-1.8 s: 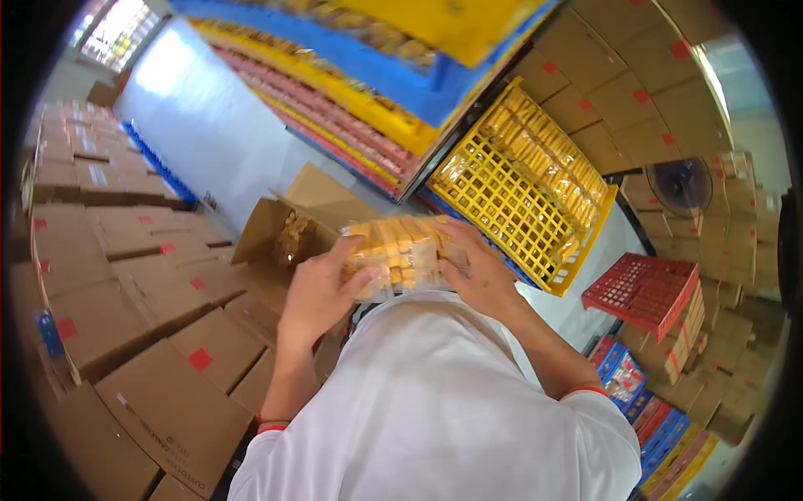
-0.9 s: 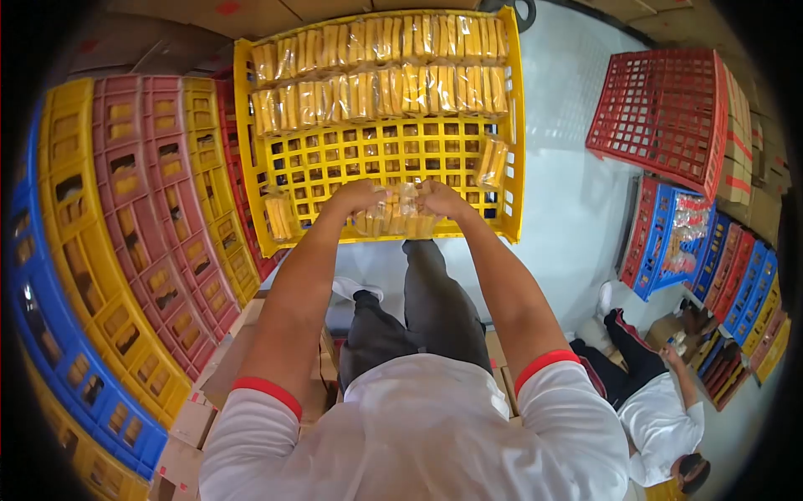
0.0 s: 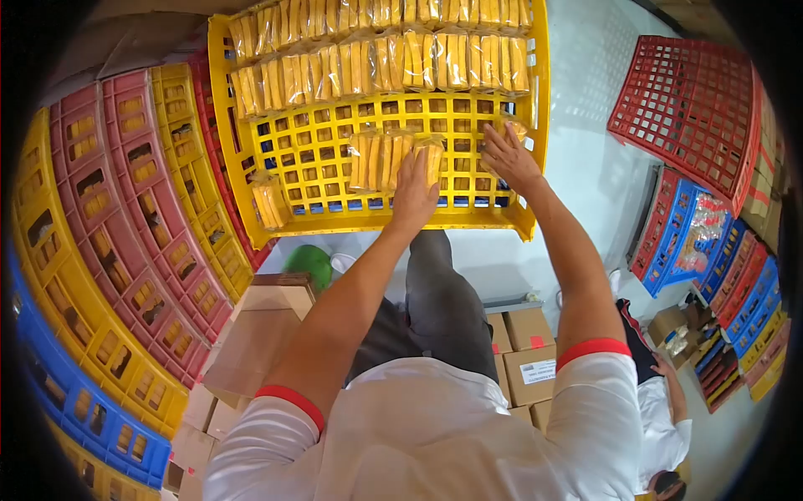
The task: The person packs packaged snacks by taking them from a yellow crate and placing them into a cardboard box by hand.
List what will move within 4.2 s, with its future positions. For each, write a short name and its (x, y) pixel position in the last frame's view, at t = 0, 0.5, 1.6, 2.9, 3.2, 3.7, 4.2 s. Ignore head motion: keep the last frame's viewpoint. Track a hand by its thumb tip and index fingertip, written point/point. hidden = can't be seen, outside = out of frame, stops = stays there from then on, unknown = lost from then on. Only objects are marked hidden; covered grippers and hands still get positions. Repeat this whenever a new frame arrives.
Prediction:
wrapped yellow snack pack: (428, 163) (435, 173) (260, 439) (236, 411) (231, 386) (231, 382) (238, 379)
wrapped yellow snack pack: (507, 140) (505, 200) (289, 420) (247, 447) (238, 436) (248, 401) (255, 370)
left hand: (438, 182)/(423, 150) (428, 184)/(394, 136) (266, 448)/(241, 422) (243, 414)/(226, 410) (237, 389)/(223, 384) (239, 388)/(225, 379) (242, 382)/(230, 376)
right hand: (496, 164)/(487, 151) (495, 201)/(517, 180) (252, 424)/(267, 400) (243, 452)/(216, 443) (243, 444)/(219, 438) (258, 411)/(245, 409) (256, 374)/(252, 373)

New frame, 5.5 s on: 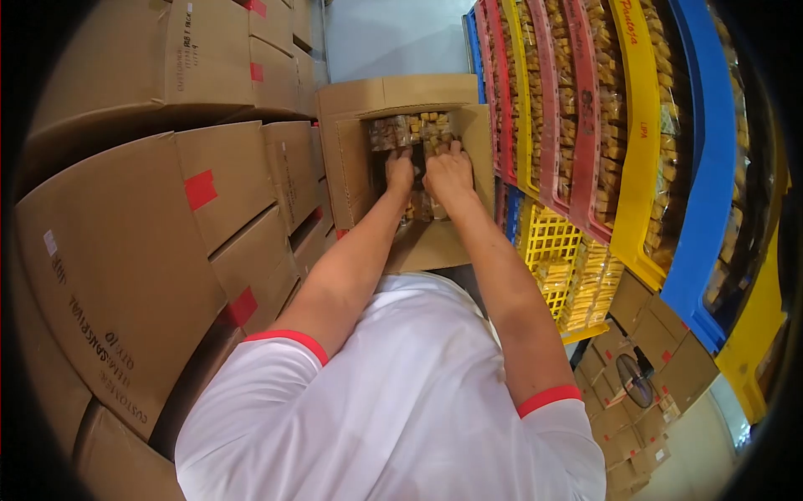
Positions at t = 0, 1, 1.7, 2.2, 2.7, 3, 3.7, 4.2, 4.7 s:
left hand: (409, 148)/(406, 143) (420, 153)/(435, 154) (438, 151)/(443, 160) (443, 144)/(437, 154) (448, 179)/(434, 168) (449, 178)/(439, 165) (401, 162)/(408, 181) (571, 340)/(565, 337) (559, 289)/(557, 274)
right hand: (433, 175)/(437, 162) (423, 157)/(428, 129) (425, 194)/(440, 161) (433, 190)/(442, 159) (477, 183)/(486, 168) (477, 184)/(482, 169) (481, 209)/(481, 191) (534, 319)/(542, 309) (530, 325)/(529, 322)

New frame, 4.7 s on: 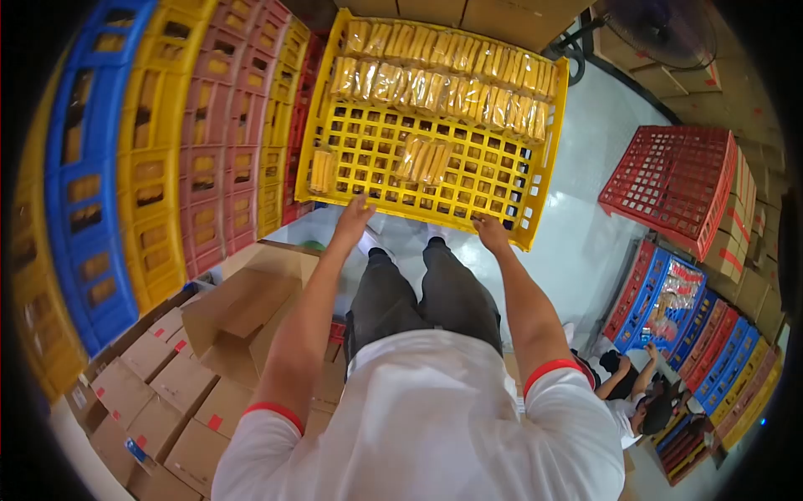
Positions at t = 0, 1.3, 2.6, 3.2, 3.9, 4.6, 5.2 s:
pair of wrapped yellow snack packs: (424, 160) (295, 300) (257, 343) (255, 342) (267, 336) (273, 331) (276, 332)
left hand: (373, 204)/(366, 196) (274, 358)/(248, 319) (243, 352)/(238, 333) (239, 338)/(241, 324) (254, 335)/(250, 321) (228, 374)/(219, 376) (204, 352)/(198, 347)
right hand: (472, 221)/(478, 215) (319, 318)/(291, 241) (257, 357)/(253, 337) (241, 352)/(248, 338) (258, 341)/(254, 325) (249, 337)/(263, 318) (254, 336)/(251, 328)

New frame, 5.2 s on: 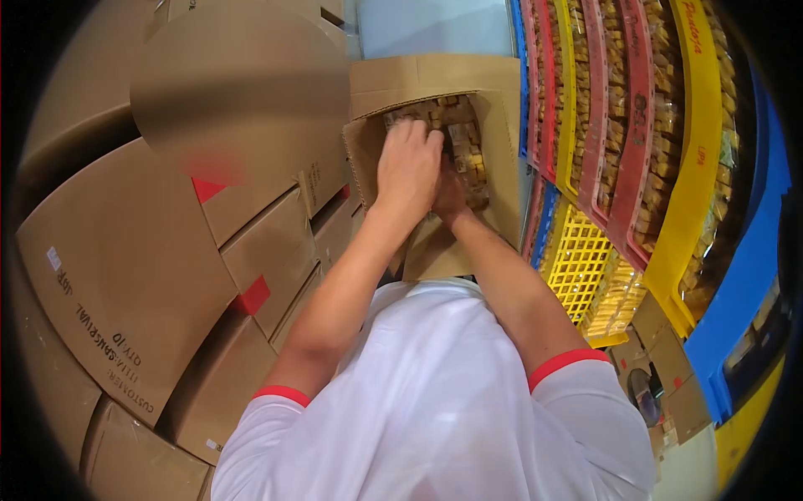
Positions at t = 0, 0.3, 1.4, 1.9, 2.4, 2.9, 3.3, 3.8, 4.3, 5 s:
wrapped yellow snack pack: (588, 210) (588, 210) (588, 210) (588, 210) (588, 210) (595, 211) (590, 214) (588, 299) (588, 369) (549, 376)
wrapped yellow snack pack: hidden hidden (601, 326) (601, 326) (601, 326) (601, 326) (581, 322) (589, 345) (587, 385) (552, 397)
left hand: (429, 142)/(437, 126) (416, 165)/(414, 162) (471, 209)/(457, 218) (557, 352)/(567, 345) (573, 288)/(588, 274) (586, 236)/(609, 227) (591, 233)/(603, 226) (591, 313)/(613, 295) (583, 388)/(612, 374) (550, 403)/(570, 387)
right hand: (425, 175)/(429, 161) (422, 179)/(428, 162) (504, 266)/(501, 260) (552, 340)/(557, 331) (543, 341)/(545, 338) (586, 325)/(592, 326) (587, 317)/(589, 332) (588, 349)/(591, 346) (580, 395)/(592, 384) (561, 414)/(563, 393)

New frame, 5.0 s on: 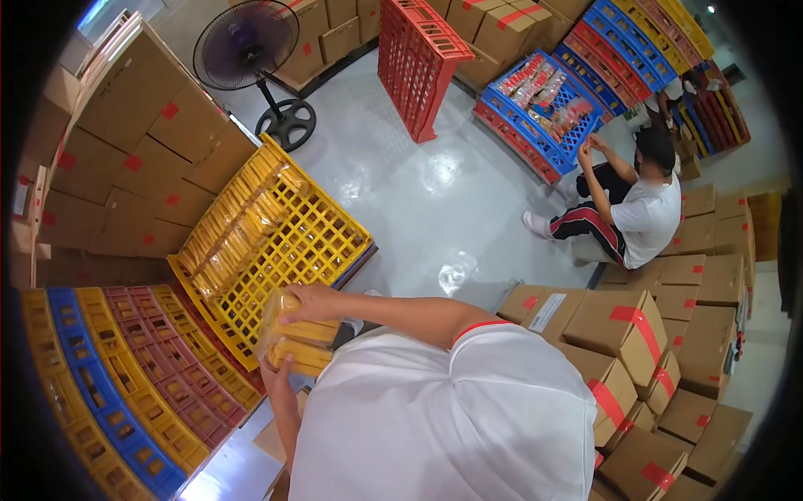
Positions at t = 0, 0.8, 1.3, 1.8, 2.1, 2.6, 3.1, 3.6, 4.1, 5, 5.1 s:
wrapped yellow snack pack: (296, 356) (291, 429) (287, 430) (290, 377) (287, 362) (287, 345) (288, 339) (285, 337) (280, 332) (274, 342) (276, 342)
wrapped yellow snack pack: (301, 319) (296, 406) (297, 405) (305, 342) (312, 332) (312, 317) (315, 312) (313, 312) (302, 302) (276, 318) (280, 313)
left hand: (291, 359)/(270, 340) (292, 442)/(273, 427) (290, 445)/(271, 427) (297, 389)/(274, 371) (291, 371)/(271, 355) (291, 356)/(272, 336) (291, 348)/(275, 329) (286, 345)/(270, 327) (277, 341)/(259, 326) (271, 350)/(250, 335) (272, 353)/(259, 341)
right hand: (282, 323)/(290, 299) (291, 423)/(274, 399) (292, 424)/(276, 401) (300, 362)/(281, 336) (305, 351)/(292, 324) (302, 331)/(294, 304) (304, 326)/(297, 298) (301, 322)/(296, 293) (291, 307)/(286, 280) (269, 329)/(249, 309) (273, 326)/(253, 308)

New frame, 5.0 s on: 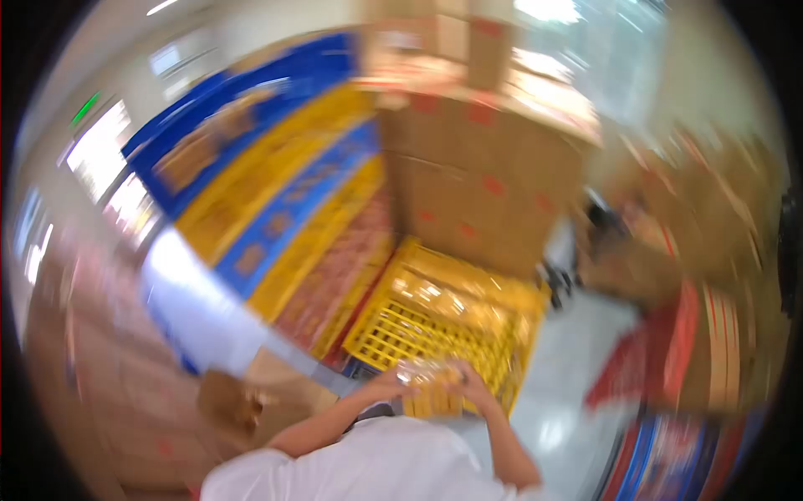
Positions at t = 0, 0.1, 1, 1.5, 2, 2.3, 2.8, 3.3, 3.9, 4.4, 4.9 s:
wrapped yellow snack pack: (417, 386) (419, 387) (450, 401) (437, 398) (422, 400) (376, 408) (213, 402) (187, 392) (185, 407) stops
wrapped yellow snack pack: (445, 386) (450, 387) (476, 410) (465, 404) (445, 409) (406, 405) (274, 395) (221, 405) (253, 410) (262, 424) hidden
left hand: (418, 390)/(420, 366) (416, 392)/(415, 374) (453, 404)/(453, 385) (437, 399)/(439, 383) (423, 408)/(423, 388) (382, 417)/(378, 393) (218, 411)/(214, 395) (190, 394)/(180, 389) (187, 409)/(182, 409) (197, 414)/(185, 402) (196, 412)/(184, 401)
right hand: (441, 386)/(447, 362) (442, 387)/(445, 363) (472, 406)/(481, 389) (458, 399)/(466, 381) (443, 406)/(450, 391) (406, 406)/(405, 388) (274, 399)/(271, 378) (220, 403)/(213, 380) (262, 414)/(253, 400) (262, 422)/(266, 417) (258, 423)/(263, 419)

